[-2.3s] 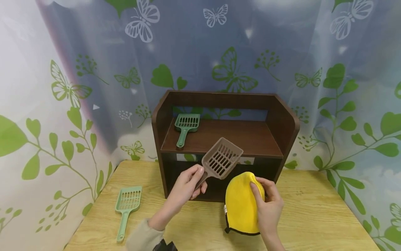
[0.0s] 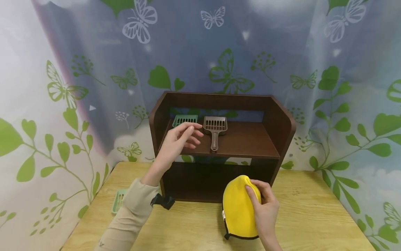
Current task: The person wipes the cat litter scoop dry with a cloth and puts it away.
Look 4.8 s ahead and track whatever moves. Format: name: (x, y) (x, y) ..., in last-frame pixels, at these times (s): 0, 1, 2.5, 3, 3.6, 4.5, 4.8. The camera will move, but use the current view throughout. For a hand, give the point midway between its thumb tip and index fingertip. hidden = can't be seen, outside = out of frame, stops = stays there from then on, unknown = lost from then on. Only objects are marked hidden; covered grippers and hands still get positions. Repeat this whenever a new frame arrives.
light green litter scoop: (118, 202) (118, 202) (123, 207) (124, 203) (144, 206) (189, 197) (203, 194)
yellow cloth with black trim: (240, 208) (237, 207) (238, 212) (242, 212) (241, 213) (241, 205) (239, 195)
left hand: (198, 127) (129, 162) (127, 214) (127, 209) (139, 213) (182, 201) (197, 197)
right hand: (246, 180) (243, 181) (237, 185) (240, 185) (239, 185) (240, 178) (239, 169)

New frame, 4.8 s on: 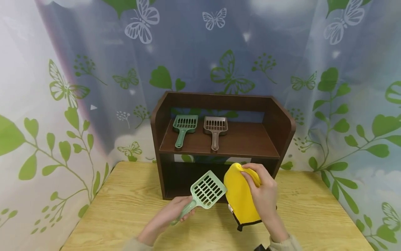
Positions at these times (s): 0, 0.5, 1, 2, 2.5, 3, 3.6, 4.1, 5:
light green litter scoop: (204, 193) (213, 189) (216, 190) (217, 185) (226, 191) (222, 191) (218, 189) (217, 191) (229, 196)
yellow cloth with black trim: (240, 195) (241, 189) (246, 187) (241, 208) (246, 208) (252, 183) (241, 182) (255, 214) (236, 211)
left hand: (197, 196) (209, 191) (215, 192) (209, 186) (218, 193) (219, 193) (211, 194) (207, 193) (216, 198)
right hand: (240, 169) (219, 179) (216, 183) (235, 184) (238, 173) (222, 182) (228, 195) (242, 183) (241, 172)

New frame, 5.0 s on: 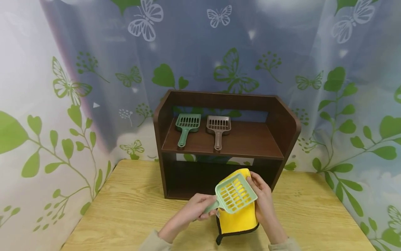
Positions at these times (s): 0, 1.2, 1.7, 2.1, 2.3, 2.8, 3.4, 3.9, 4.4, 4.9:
light green litter scoop: (232, 196) (226, 210) (228, 216) (226, 208) (225, 205) (228, 203) (222, 187) (219, 181) (223, 187) (223, 186)
yellow cloth with black trim: (238, 211) (252, 212) (241, 203) (250, 212) (251, 211) (243, 212) (237, 207) (225, 221) (236, 211) (256, 209)
left hand: (218, 199) (212, 206) (214, 209) (215, 203) (213, 202) (213, 202) (214, 194) (215, 189) (216, 193) (214, 193)
right hand: (244, 172) (235, 184) (219, 196) (232, 187) (239, 183) (246, 179) (248, 178) (227, 192) (241, 181) (262, 179)

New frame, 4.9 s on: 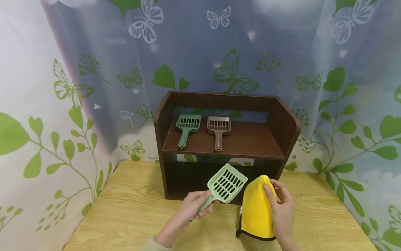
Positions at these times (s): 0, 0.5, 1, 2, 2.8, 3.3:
light green litter scoop: (224, 187) (236, 182) (247, 163) (249, 125) (254, 130) (255, 131)
yellow cloth with black trim: (256, 209) (274, 225) (275, 227) (278, 229) stops
left hand: (215, 193) (221, 186) (231, 169) (251, 134) (253, 141) (252, 135)
right hand: (262, 180) (277, 192) (280, 194) (290, 201) (292, 211) (290, 209)

